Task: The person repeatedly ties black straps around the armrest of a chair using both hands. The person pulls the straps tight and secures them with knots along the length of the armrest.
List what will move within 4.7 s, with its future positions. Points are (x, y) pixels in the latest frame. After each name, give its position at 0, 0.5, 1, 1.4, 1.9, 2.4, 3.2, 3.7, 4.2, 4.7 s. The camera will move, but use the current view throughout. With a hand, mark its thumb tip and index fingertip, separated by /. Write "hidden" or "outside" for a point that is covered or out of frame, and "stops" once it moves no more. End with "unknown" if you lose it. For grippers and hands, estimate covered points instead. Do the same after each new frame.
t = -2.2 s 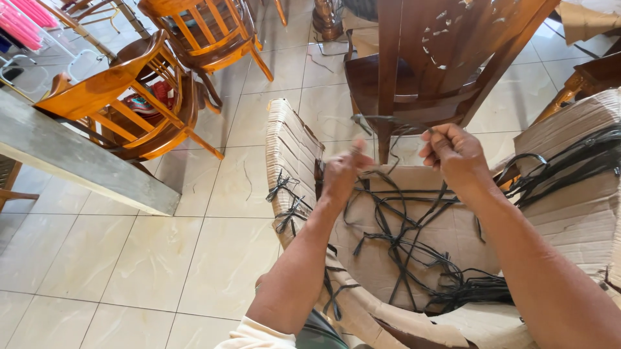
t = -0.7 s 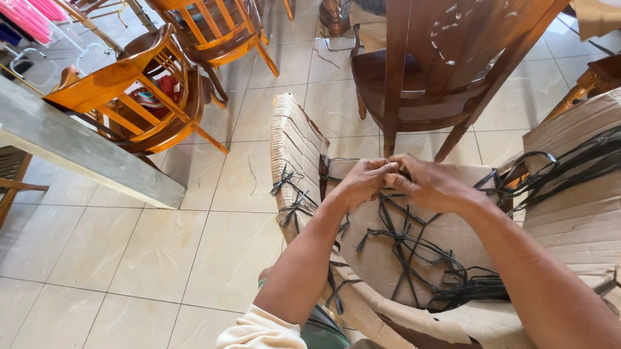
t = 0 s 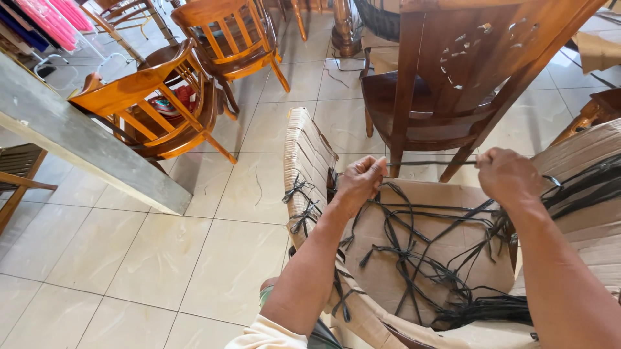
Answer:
black plastic strap: (432, 163) (395, 182) (404, 177) (404, 190) (370, 207) (352, 226) (342, 173) (323, 152) (315, 142) (305, 136)
left hand: (384, 161)/(383, 174) (399, 176)/(396, 190) (397, 169)/(396, 189) (395, 186)/(394, 188) (291, 207)/(296, 211) (324, 223)/(329, 226) (235, 126)/(247, 135) (323, 139)/(324, 128) (307, 120)/(310, 125) (302, 127)/(302, 132)
right hand: (481, 157)/(482, 167) (409, 184)/(399, 182) (413, 172)/(413, 186) (417, 190)/(414, 196) (377, 198)/(378, 199) (336, 219)/(335, 220) (364, 168)/(372, 179) (324, 124)/(326, 134) (321, 124)/(319, 131) (332, 103)/(331, 120)

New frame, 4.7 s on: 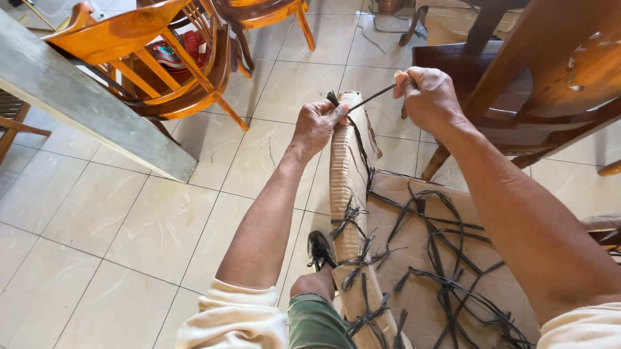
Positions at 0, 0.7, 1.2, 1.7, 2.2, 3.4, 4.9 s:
black plastic strap: (352, 118) (337, 114) (335, 123) (350, 133) (354, 125) (347, 103) (348, 111)
left hand: (348, 104)/(347, 111) (344, 93)/(342, 112) (319, 95)/(322, 85) (337, 124)/(337, 122) (329, 128)/(331, 136) (356, 106)/(354, 110) (342, 116)/(337, 97)
right hand: (399, 78)/(393, 101) (345, 120)/(348, 100) (348, 122)/(345, 124) (347, 122)/(347, 124) (372, 122)/(369, 133) (355, 98)/(349, 103) (354, 113)/(350, 114)

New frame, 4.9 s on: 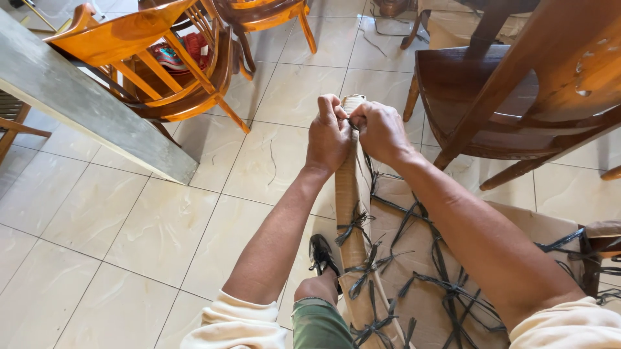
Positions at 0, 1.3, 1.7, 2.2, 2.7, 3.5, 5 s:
black plastic strap: (351, 123) (349, 124) (368, 136) stops
black plastic strap: hidden hidden hidden (393, 235) (402, 226) (581, 195) (547, 204)
left hand: (344, 123)/(338, 104) (333, 128)/(332, 128) (346, 144)/(331, 137) (354, 164)/(336, 157) (353, 160)/(338, 158) (557, 165)/(555, 188) (520, 201)/(506, 220)
right hand: (356, 119)/(352, 120) (358, 115)/(360, 123) (394, 126)/(391, 126) (420, 222)/(431, 211) (398, 234)/(393, 228) (588, 166)/(575, 167) (591, 211)/(565, 222)

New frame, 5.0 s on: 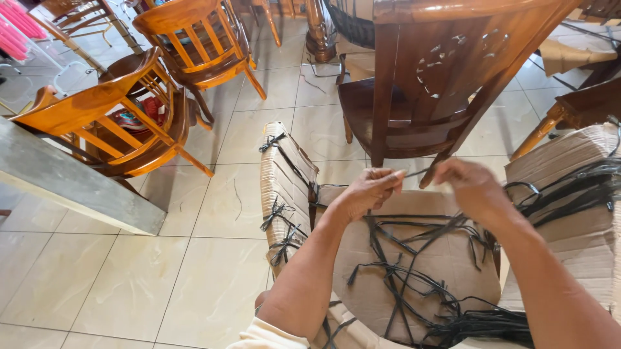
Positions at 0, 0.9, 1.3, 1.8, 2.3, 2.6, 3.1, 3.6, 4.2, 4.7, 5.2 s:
black plastic strap: (419, 173) (410, 184) (410, 180) (414, 177) (418, 168) (414, 173) (411, 167) (405, 173) (410, 177) (411, 177) (416, 171)
left hand: (402, 174)/(398, 190) (406, 181)/(401, 193) (400, 169)/(395, 194) (403, 177)/(401, 181) (404, 174)/(402, 183) (402, 174)/(401, 176) (396, 166)/(396, 174) (381, 157)/(377, 166) (406, 184)/(409, 182) (396, 188)/(392, 188) (400, 187)/(399, 183)
right hand: (447, 172)/(436, 184) (417, 185)/(418, 179) (427, 171)/(423, 190) (422, 175)/(426, 181) (427, 160)/(428, 177) (426, 169)/(426, 182) (426, 160)/(425, 175) (416, 171)/(418, 183) (417, 162)/(421, 186) (433, 166)/(423, 180) (439, 159)/(431, 176)

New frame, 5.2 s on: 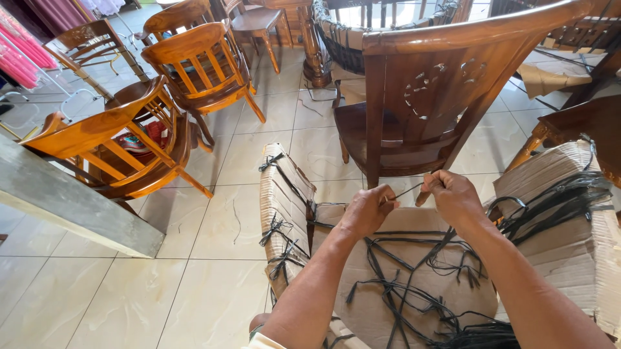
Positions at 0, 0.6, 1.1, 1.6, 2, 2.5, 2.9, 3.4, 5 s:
black plastic strap: (408, 190) (405, 179) (405, 183) (425, 223) (420, 218) (423, 226) (424, 226) (418, 223) (398, 227)
left hand: (394, 205)/(393, 202) (379, 172)/(385, 194) (384, 183)/(383, 186) (441, 218)/(434, 217) (434, 218)/(424, 217) (440, 231)/(433, 224) (439, 225)/(433, 223) (435, 227)/(429, 223) unknown
right hand: (429, 178)/(423, 194) (428, 173)/(423, 189) (429, 178)/(422, 189) (410, 228)/(416, 217) (413, 227)/(416, 224) (409, 234)/(416, 229) (401, 238)/(411, 235) (399, 237)/(408, 229) (405, 216)/(406, 223)

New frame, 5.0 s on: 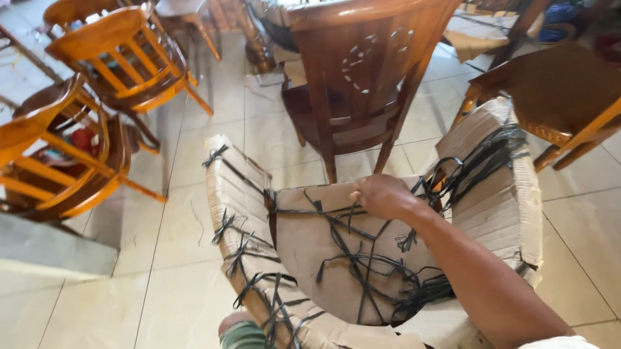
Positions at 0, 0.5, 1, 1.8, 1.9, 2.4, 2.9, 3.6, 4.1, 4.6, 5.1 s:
black plastic strap: (353, 207) (352, 220) (356, 226) (302, 237) (296, 241) (292, 245) (272, 211) (229, 196) (238, 190) (224, 202) (224, 209)
right hand: (357, 196)/(360, 202) (356, 206)/(360, 214) (355, 210)/(369, 217) (308, 233)/(310, 238) (299, 237)/(300, 243) (292, 245)/(293, 253) (282, 197)/(288, 206) (228, 187)/(227, 190) (245, 175)/(251, 181) (232, 201)/(226, 190) (228, 208)/(229, 209)

